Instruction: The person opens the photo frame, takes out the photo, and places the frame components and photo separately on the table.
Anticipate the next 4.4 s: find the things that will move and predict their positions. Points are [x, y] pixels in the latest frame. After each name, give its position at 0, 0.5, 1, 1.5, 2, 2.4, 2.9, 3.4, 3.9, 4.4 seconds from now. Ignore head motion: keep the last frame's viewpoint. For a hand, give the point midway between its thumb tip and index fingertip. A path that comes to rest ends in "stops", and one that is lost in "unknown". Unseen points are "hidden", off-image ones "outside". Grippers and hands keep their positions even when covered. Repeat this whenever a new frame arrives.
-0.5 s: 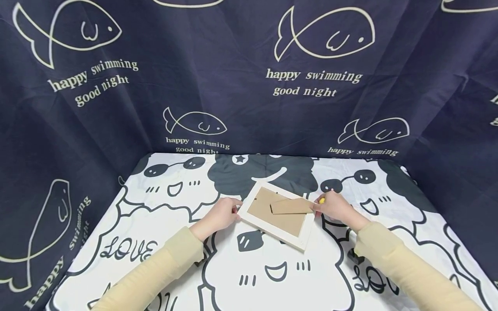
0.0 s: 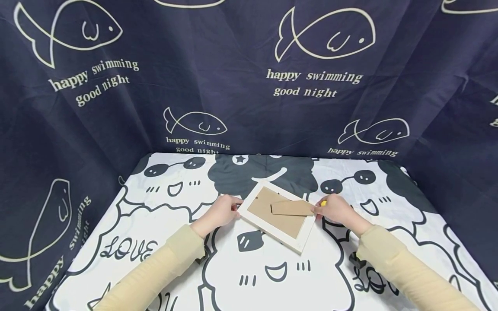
black and yellow screwdriver: [324, 204] [325, 203] [350, 192] [330, 190] [314, 195] [304, 191] [302, 194] [306, 205] [302, 197] [292, 181]
right hand: [319, 212] [321, 208] [347, 171] [365, 181] [349, 189] [338, 185] [335, 188] [339, 206] [336, 194] [319, 165]

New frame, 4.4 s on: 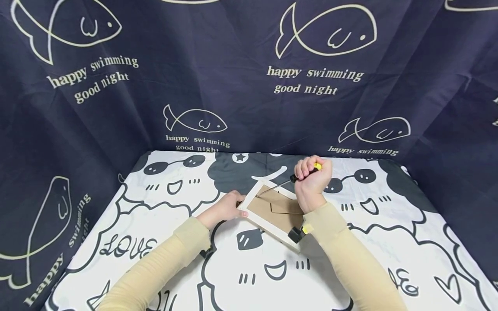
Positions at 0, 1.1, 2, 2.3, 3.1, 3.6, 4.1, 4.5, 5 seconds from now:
black and yellow screwdriver: [293, 179] [262, 161] hidden hidden [288, 172] [287, 176] [274, 161] [265, 161] hidden
right hand: [320, 164] [270, 126] [254, 120] [256, 120] [310, 152] [311, 158] [290, 134] [276, 122] [264, 119]

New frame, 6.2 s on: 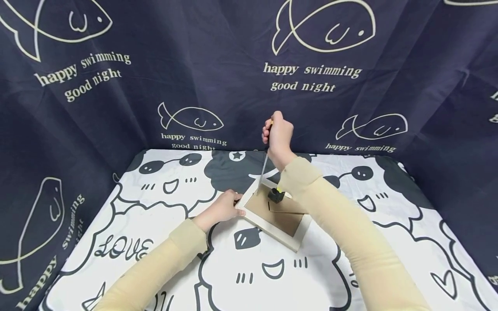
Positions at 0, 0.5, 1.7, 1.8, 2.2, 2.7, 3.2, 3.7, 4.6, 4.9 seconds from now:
black and yellow screwdriver: [266, 157] hidden [269, 171] [269, 172] [270, 172] [270, 173] [270, 173] [274, 173] [284, 172] [285, 172]
left hand: [249, 206] [249, 209] [305, 247] [306, 248] [304, 251] [301, 251] [299, 250] [295, 254] [286, 258] [282, 259]
right hand: [274, 121] [281, 131] [264, 175] [263, 176] [263, 177] [263, 177] [265, 177] [270, 177] [280, 176] [282, 176]

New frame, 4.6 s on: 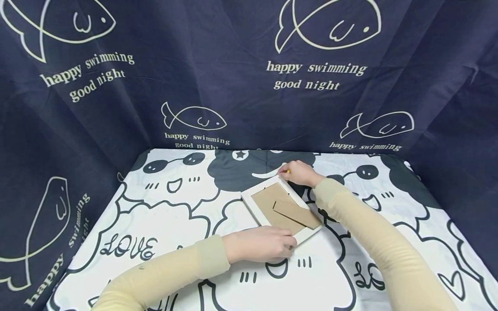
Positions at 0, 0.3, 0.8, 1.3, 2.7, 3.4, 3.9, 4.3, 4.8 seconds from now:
black and yellow screwdriver: [287, 171] [288, 171] [293, 172] [295, 172] [298, 177] [302, 175] [352, 187] [363, 187] [362, 190]
left hand: [289, 258] [285, 259] [278, 256] [274, 252] [255, 245] stops
right hand: [284, 175] [285, 175] [290, 175] [295, 177] [297, 184] [300, 180] [338, 171] [351, 169] [359, 178]

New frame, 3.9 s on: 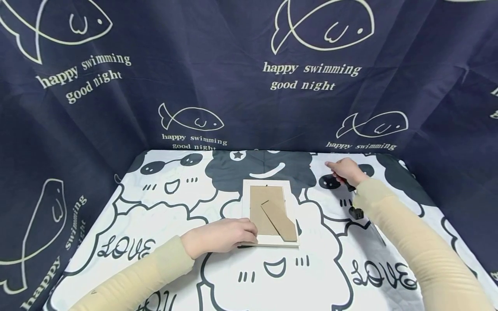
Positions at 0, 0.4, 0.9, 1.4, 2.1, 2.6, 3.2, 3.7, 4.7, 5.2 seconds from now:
black and yellow screwdriver: [348, 186] [358, 186] [358, 189] [356, 191] [355, 191] [356, 193] stops
left hand: [254, 244] [253, 244] [252, 246] [280, 239] [300, 237] [300, 238] [298, 231] [300, 232] [298, 237] [294, 237]
right hand: [334, 170] [347, 168] [355, 177] [352, 177] [350, 172] [323, 166] [292, 180] [291, 182] [292, 179] [292, 178]

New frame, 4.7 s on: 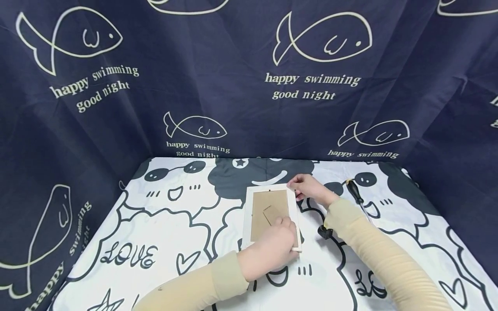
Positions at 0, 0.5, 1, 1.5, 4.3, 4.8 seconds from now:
white photo frame with brown backing: [271, 215] [270, 215] [270, 214] [268, 211] [291, 189] [297, 188]
left hand: [300, 243] [296, 244] [297, 242] [294, 236] [314, 212] [318, 213]
right hand: [294, 186] [293, 185] [294, 183] [292, 176] unknown

